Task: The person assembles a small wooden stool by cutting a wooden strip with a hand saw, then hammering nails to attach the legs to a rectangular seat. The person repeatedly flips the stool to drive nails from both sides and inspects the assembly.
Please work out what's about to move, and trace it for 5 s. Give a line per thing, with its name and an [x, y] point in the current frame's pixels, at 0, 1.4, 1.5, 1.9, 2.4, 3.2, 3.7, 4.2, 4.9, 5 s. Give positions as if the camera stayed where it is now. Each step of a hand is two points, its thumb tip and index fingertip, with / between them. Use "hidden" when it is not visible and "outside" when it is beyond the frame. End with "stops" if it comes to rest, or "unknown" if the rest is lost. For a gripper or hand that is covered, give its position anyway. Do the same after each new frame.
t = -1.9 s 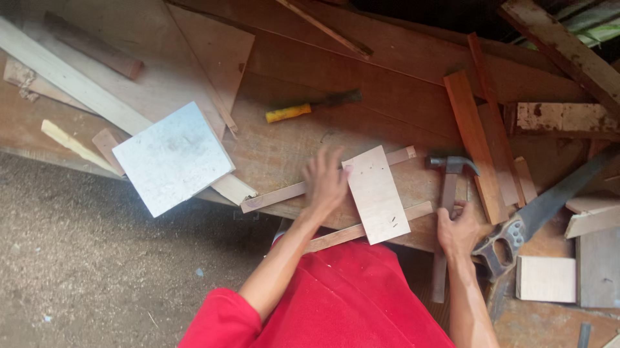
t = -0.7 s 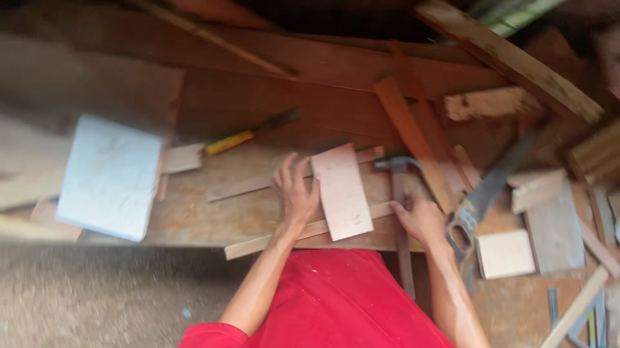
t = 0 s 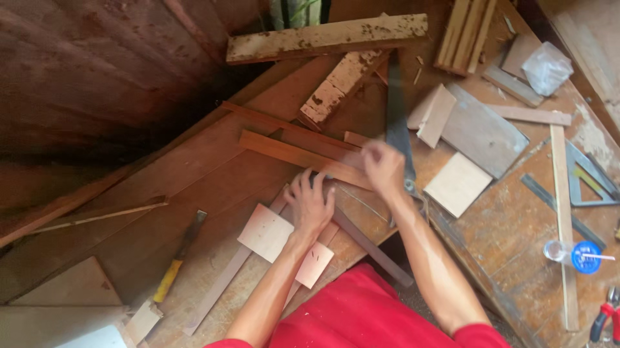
claw hammer: [356, 235] [328, 213] [329, 214] [324, 216] [301, 224] [295, 237] [295, 229] [293, 226] [294, 228] [302, 234]
small wooden panel with two leg strips: [281, 244] [260, 251] [261, 253] [263, 253] [261, 254] [262, 257] [257, 253] [266, 252] [262, 250] [266, 256]
left hand: [332, 191]/[321, 171] [236, 237]/[232, 233] [237, 236]/[233, 232] [238, 237]/[233, 232] [241, 238]/[238, 234] [238, 239]/[237, 234] [239, 237]/[235, 235] [257, 241]/[233, 226] stops
right hand: [366, 151]/[367, 147] [319, 231]/[333, 218] [318, 232]/[332, 219] [313, 242]/[325, 233] [293, 243]/[303, 235] [290, 256]/[291, 245] [286, 252]/[290, 241] [291, 246]/[295, 233] [296, 250]/[297, 239] [289, 251]/[284, 236]

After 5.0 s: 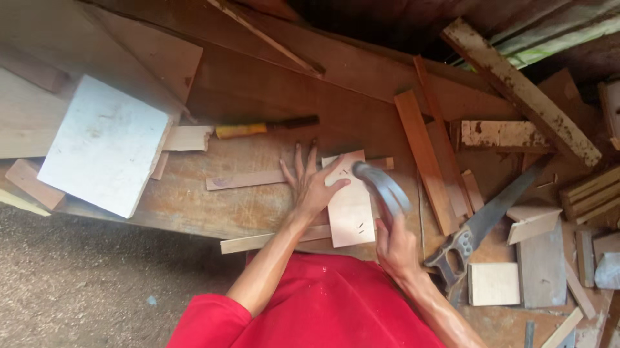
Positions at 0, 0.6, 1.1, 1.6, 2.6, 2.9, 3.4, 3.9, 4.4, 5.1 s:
claw hammer: [389, 211] [386, 202] [379, 209] [374, 209] [372, 211] [374, 209] [383, 200] [374, 201] [367, 201] [376, 199]
left hand: [351, 181]/[344, 152] [352, 172]/[344, 156] [352, 175]/[344, 158] [349, 172]/[343, 154] [343, 168]/[339, 153] stops
right hand: [379, 215]/[386, 201] [384, 217]/[391, 215] [377, 223]/[383, 221] [369, 225]/[374, 221] [367, 222]/[372, 218] [370, 220]/[376, 219] [374, 212]/[383, 203] [369, 212]/[377, 208] [365, 216]/[372, 211] [372, 212]/[379, 210]

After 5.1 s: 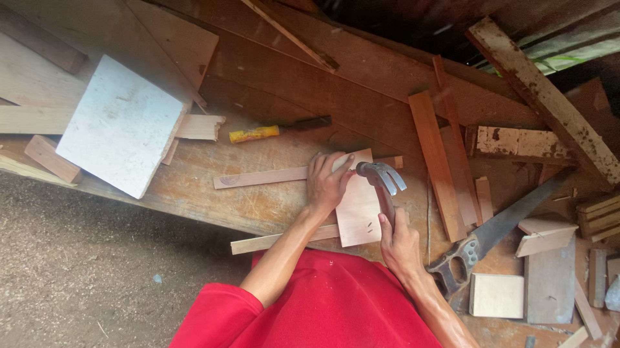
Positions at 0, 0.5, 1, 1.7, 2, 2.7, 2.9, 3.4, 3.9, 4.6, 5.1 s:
claw hammer: [387, 203] [384, 201] [382, 202] [387, 215] [395, 197] [396, 197] [403, 212] [397, 186] [395, 203] [380, 222] [385, 200]
left hand: [353, 172]/[351, 155] [358, 181]/[347, 148] [366, 184]/[346, 144] [363, 185]/[344, 143] [363, 191]/[348, 142] [356, 196]/[348, 143] [358, 191]/[349, 141] [358, 196]/[349, 142] [355, 173]/[352, 147] [354, 169]/[357, 155] [351, 170]/[356, 152]
right hand: [381, 216]/[388, 214] [379, 215]/[387, 214] [377, 216]/[386, 206] [377, 218]/[386, 211] [395, 207]/[406, 204] [398, 207]/[406, 202] [397, 210]/[405, 200] [398, 198]/[409, 195] [392, 217]/[398, 220] [375, 228]/[376, 229] [380, 214]/[385, 211]

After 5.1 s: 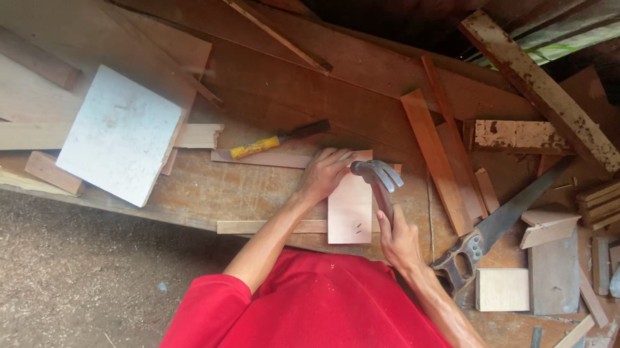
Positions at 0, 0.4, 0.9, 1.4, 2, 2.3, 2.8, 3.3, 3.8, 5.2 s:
claw hammer: [385, 201] [396, 199] [379, 204] [392, 218] [357, 212] [365, 220] [353, 209] [381, 222] [357, 216] [349, 233]
left hand: [348, 173]/[353, 155] [356, 180]/[352, 149] [359, 201]/[343, 140] [354, 192]/[343, 140] [347, 208]/[338, 139] [347, 208]/[339, 140] [346, 207]/[335, 139] [344, 204]/[333, 137] [347, 205]/[337, 139] [343, 187]/[343, 156]
right hand: [380, 216]/[385, 213] [384, 210]/[391, 206] [374, 217]/[382, 214] [385, 233]/[389, 230] [349, 227]/[359, 225] [352, 227]/[362, 225] [345, 223]/[355, 223] [354, 219]/[370, 214] [346, 233]/[353, 231] [338, 241]/[339, 243]

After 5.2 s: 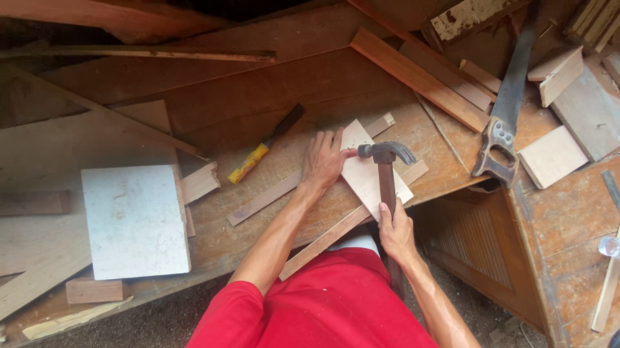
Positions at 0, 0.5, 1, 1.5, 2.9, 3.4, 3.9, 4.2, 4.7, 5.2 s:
claw hammer: [387, 189] [400, 186] [414, 198] [418, 155] [425, 165] [419, 176] [407, 150] [404, 151] [426, 133] [435, 137]
small wooden panel with two leg strips: [367, 173] [360, 172] [366, 165] [371, 160] [375, 163] [373, 157] [372, 158] [368, 159] [372, 156] [376, 160]
left hand: [357, 153]/[340, 127] [348, 162]/[326, 134] [340, 134]/[342, 124] [343, 135]/[342, 126] [343, 132]/[341, 124] stops
right hand: [382, 202]/[383, 205] [396, 198]/[400, 195] [412, 210]/[428, 195] [417, 172]/[425, 155] [425, 170]/[417, 154] [427, 183]/[427, 175] [408, 166]/[415, 159] [404, 164]/[414, 164] [423, 160]/[432, 158] [423, 160]/[434, 160]

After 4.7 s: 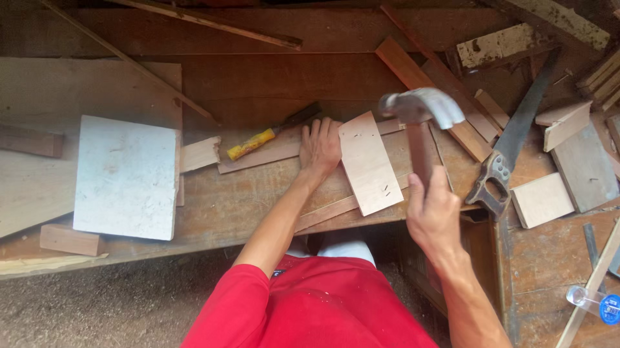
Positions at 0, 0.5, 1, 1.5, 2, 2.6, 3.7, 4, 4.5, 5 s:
claw hammer: [421, 155] [429, 160] [404, 173] [399, 191] [414, 179] [412, 159] [384, 169] [401, 164] [374, 171] [393, 182]
left hand: [335, 137]/[337, 128] [339, 137]/[338, 130] [334, 133]/[331, 126] [338, 130]/[336, 126] [339, 133]/[337, 129] [338, 134]/[336, 130] [337, 129]/[334, 125] [333, 131]/[334, 126] [333, 131]/[331, 122] [335, 125]/[332, 122]
right hand: [413, 180]/[423, 180] [414, 180]/[424, 181] [393, 188]/[402, 186] [402, 203]/[411, 200] [406, 186]/[421, 171] [404, 171]/[414, 158] [385, 177]/[394, 177] [388, 171]/[397, 171] [378, 171]/[388, 163] [389, 195]/[395, 195]

